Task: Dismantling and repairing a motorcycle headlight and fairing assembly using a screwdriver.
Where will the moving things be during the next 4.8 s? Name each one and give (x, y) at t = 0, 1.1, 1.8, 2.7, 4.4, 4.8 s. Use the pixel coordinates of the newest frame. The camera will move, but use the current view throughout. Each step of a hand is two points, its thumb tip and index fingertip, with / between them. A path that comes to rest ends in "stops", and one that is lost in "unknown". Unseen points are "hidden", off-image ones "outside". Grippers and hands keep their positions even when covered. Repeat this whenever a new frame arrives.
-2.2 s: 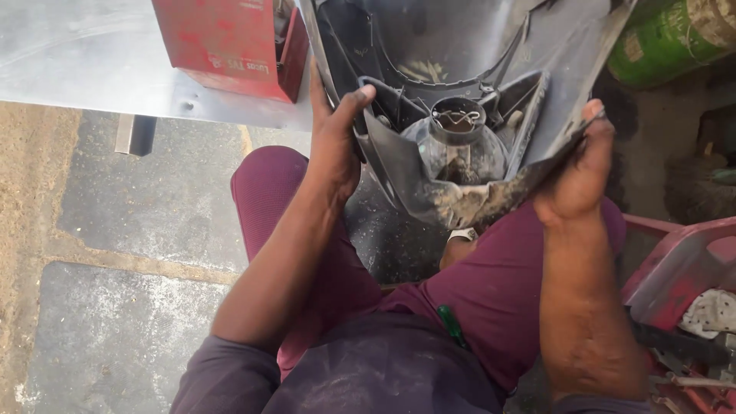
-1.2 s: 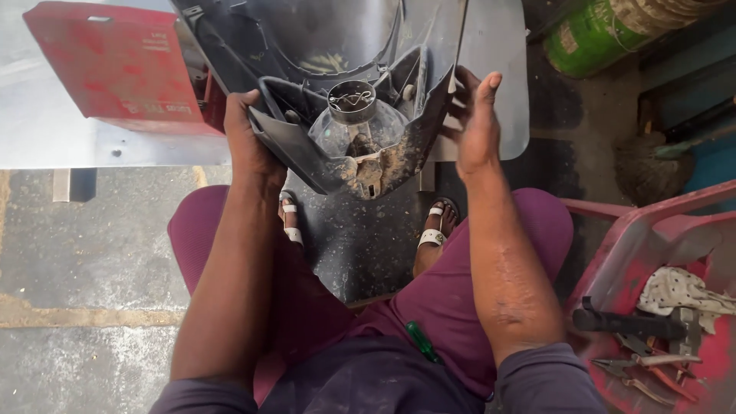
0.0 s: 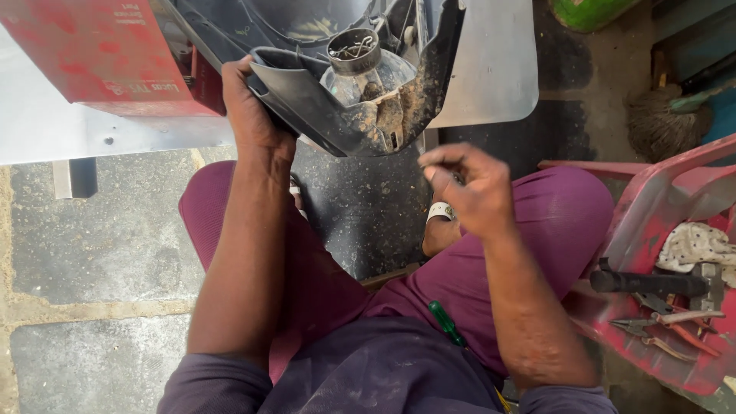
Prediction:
black motorcycle headlight fairing: (343, 44) (335, 50) (355, 52) (353, 50) hidden (387, 97)
small metal screw: (421, 153) (394, 162) (413, 162) (441, 146) hidden hidden
left hand: (242, 58)/(271, 55) (232, 58)/(265, 48) (251, 66)/(282, 62) (299, 127)/(268, 99) unknown
right hand: (431, 167)/(430, 154) (406, 186)/(402, 173) (416, 179)/(419, 167) (447, 159)/(456, 151) unknown

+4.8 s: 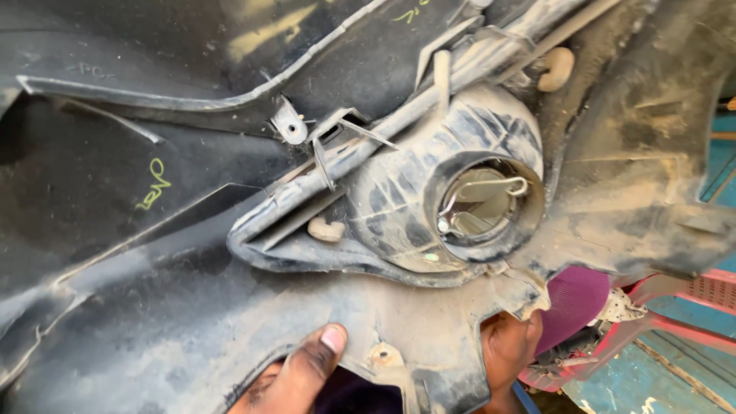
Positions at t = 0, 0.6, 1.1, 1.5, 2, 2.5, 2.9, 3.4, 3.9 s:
black motorcycle headlight fairing: (397, 144) (389, 143) (393, 137) (395, 139) (402, 157) (420, 200) (421, 140) (402, 82) (395, 64)
green and yellow screwdriver: outside outside outside outside outside (376, 356) (467, 392) (445, 325) (450, 319)
left hand: (326, 385)/(312, 354) (326, 329)/(335, 314) (327, 324)/(330, 351) (329, 331)/(334, 357) (339, 335)/(350, 327) (279, 282)/(174, 180) (262, 215)/(168, 108) (249, 172)/(185, 117) (219, 173)/(165, 128)
right hand: (497, 311)/(501, 299) (495, 289)/(512, 286) (505, 279)/(515, 273) (497, 286)/(497, 284) (507, 287)/(513, 293) (372, 385)/(384, 359) (461, 408)/(476, 378) (455, 387)/(471, 365) (462, 380)/(475, 356)

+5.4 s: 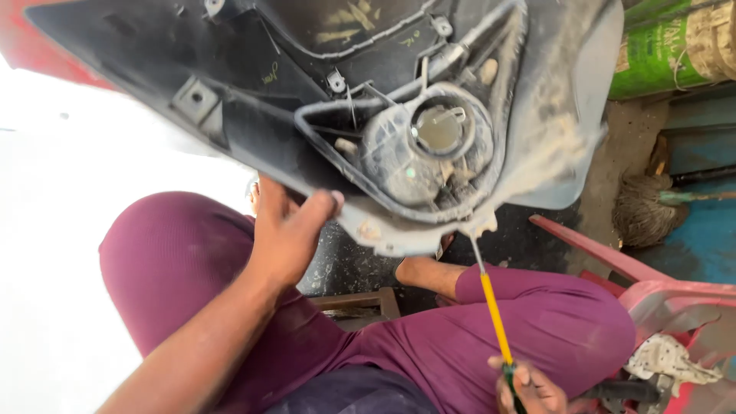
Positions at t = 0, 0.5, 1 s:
black motorcycle headlight fairing: (397, 101) (399, 107) (404, 115)
green and yellow screwdriver: (497, 322) (500, 336) (502, 346)
left hand: (329, 195)/(306, 162) (329, 221)/(326, 226) (336, 228)/(333, 224)

